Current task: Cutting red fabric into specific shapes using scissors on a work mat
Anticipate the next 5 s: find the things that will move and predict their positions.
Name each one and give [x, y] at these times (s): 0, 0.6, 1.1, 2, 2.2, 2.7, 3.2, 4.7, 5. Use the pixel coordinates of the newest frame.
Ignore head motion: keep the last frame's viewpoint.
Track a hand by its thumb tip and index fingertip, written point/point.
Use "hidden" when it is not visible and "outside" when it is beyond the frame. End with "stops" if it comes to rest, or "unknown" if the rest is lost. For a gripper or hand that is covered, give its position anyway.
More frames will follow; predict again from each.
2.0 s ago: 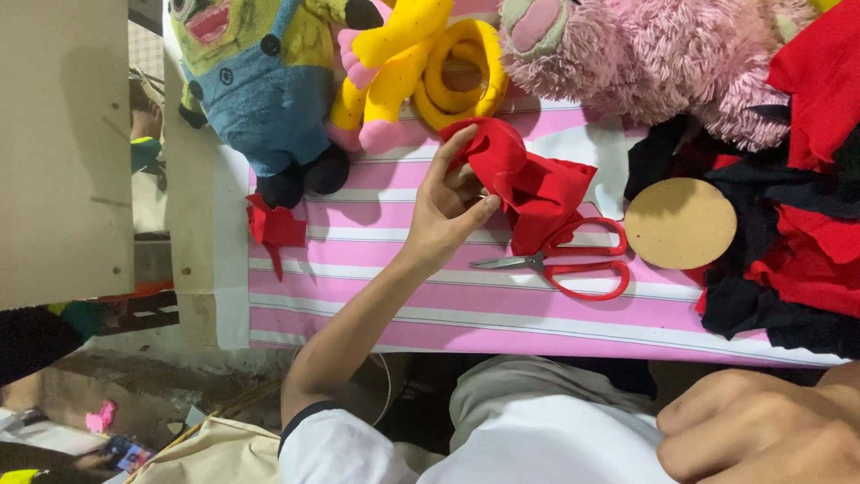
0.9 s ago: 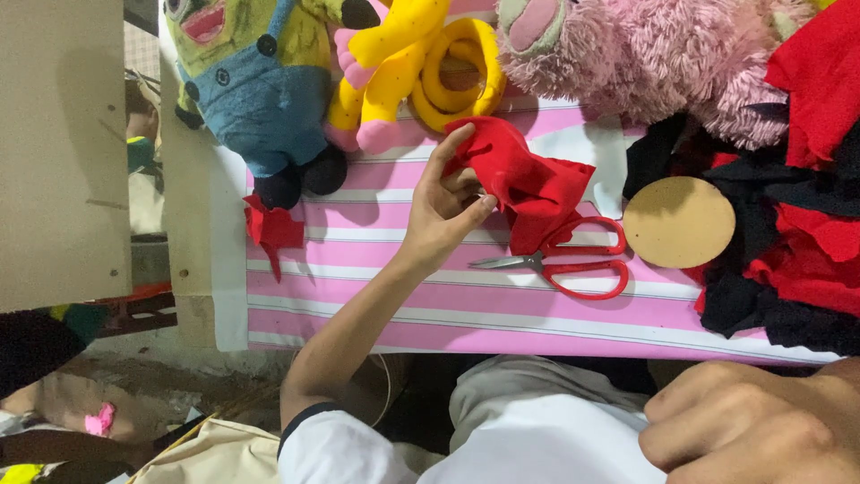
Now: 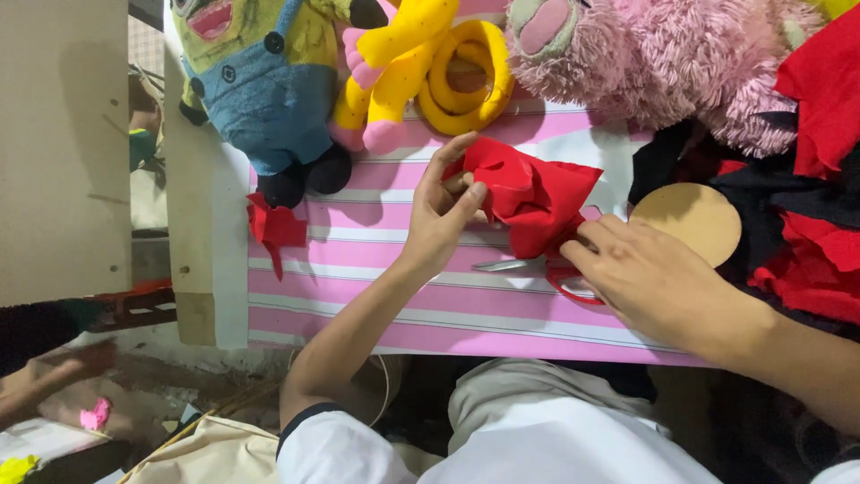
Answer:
red-handled scissors: [548, 266] [550, 263] [548, 245] [562, 219] [568, 217] [564, 273] [559, 269] [556, 259] [555, 259]
left hand: [483, 191]/[473, 136] [498, 208]/[486, 161] [504, 214]/[489, 169] [500, 212]/[485, 145] [503, 212]/[486, 151] [493, 205]/[483, 156] [486, 204]/[471, 151] [509, 207]/[486, 170] [509, 207]/[484, 167]
right hand: [592, 281]/[583, 259] [572, 290]/[534, 267] [548, 255]/[537, 217] [564, 227]/[554, 193] [552, 231]/[557, 190] [555, 314]/[530, 265] [540, 299]/[541, 280] [537, 270]/[539, 275] [542, 271]/[537, 269]

